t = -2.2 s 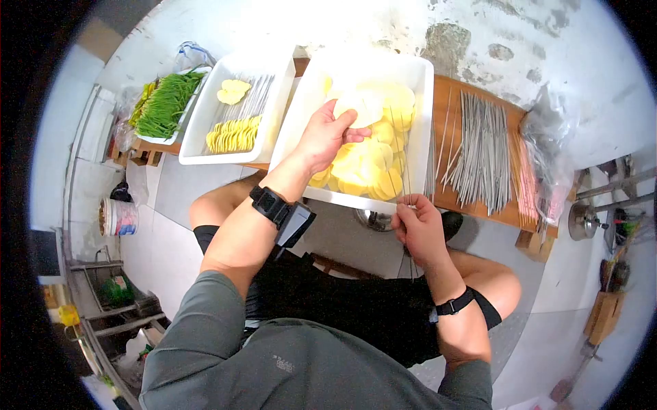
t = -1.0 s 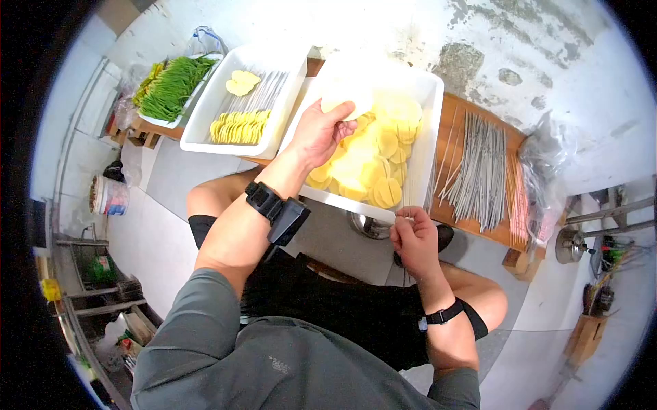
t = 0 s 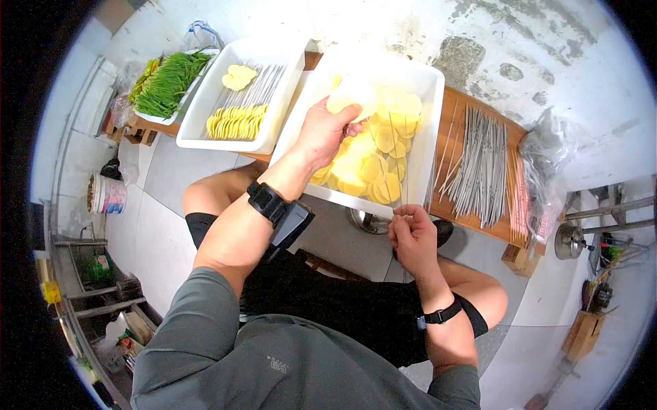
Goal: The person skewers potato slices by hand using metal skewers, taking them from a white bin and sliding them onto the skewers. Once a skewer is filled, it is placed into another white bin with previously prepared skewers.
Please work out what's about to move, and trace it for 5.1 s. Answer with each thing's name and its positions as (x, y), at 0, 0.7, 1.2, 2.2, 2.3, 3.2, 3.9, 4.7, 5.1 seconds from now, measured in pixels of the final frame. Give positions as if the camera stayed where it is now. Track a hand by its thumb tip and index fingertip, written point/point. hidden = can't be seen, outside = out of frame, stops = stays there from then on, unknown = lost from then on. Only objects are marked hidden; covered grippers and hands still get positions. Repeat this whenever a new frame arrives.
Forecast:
bunch of metal skewers: (399, 184) (398, 184) (399, 183) (410, 176) (410, 176) (408, 179) (410, 174) (388, 177) (381, 182)
round potato slice: (352, 101) (356, 112) (362, 110) (382, 120) (382, 121) (379, 126) (395, 160) (350, 107) (339, 98)
left hand: (359, 104)/(360, 98) (365, 113)/(366, 107) (368, 106)/(369, 98) (395, 139)/(392, 116) (397, 142)/(392, 114) (390, 129)/(391, 120) (389, 140)/(389, 142) (362, 110)/(370, 103) (349, 103)/(355, 97)
right hand: (395, 214)/(394, 210) (394, 210)/(393, 209) (393, 210)/(394, 208) (409, 203)/(409, 201) (410, 202)/(408, 202) (404, 201)/(402, 200) (405, 199)/(405, 196) (395, 208)/(398, 200) (391, 212)/(391, 212)

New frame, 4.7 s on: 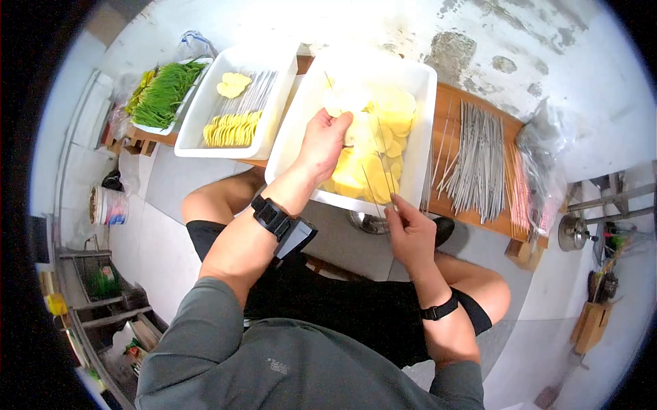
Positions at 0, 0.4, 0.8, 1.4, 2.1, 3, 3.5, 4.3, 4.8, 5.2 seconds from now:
round potato slice: (341, 109) (330, 100) (327, 98) (328, 98) (339, 100) (339, 102) (348, 108) (356, 121) (351, 107) (349, 106)
left hand: (352, 111)/(361, 104) (340, 105)/(345, 99) (338, 98)/(343, 94) (338, 100)/(344, 94) (350, 106)/(348, 98) (355, 110)/(361, 98) (364, 114)/(367, 99) (372, 129)/(375, 113) (361, 98)/(374, 105) (362, 102)/(371, 105)
right hand: (390, 208)/(394, 200) (387, 211)/(388, 212) (383, 214)/(386, 213) (385, 214)/(387, 213) (388, 210)/(389, 212) (386, 209)/(388, 210) (391, 205)/(391, 206) (390, 201)/(390, 202) stops

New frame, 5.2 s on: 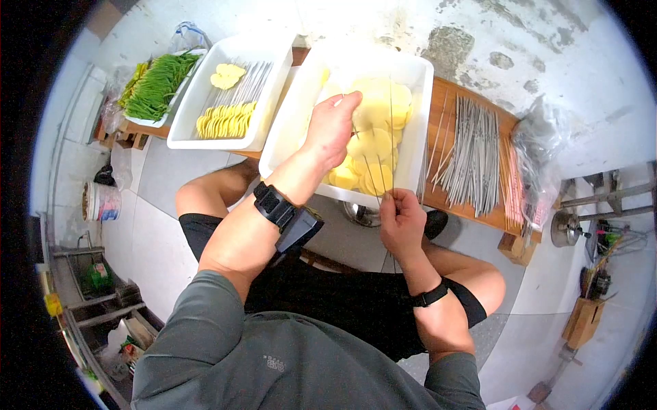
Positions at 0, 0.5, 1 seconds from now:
bunch of metal skewers: (381, 164) (384, 158) (368, 155)
round potato slice: (347, 96) (359, 109) (322, 105)
left hand: (360, 92)/(368, 96) (371, 110)/(380, 118) (343, 117)/(346, 110)
right hand: (387, 193)/(389, 192) (385, 184)/(386, 187) (391, 180)/(388, 183)

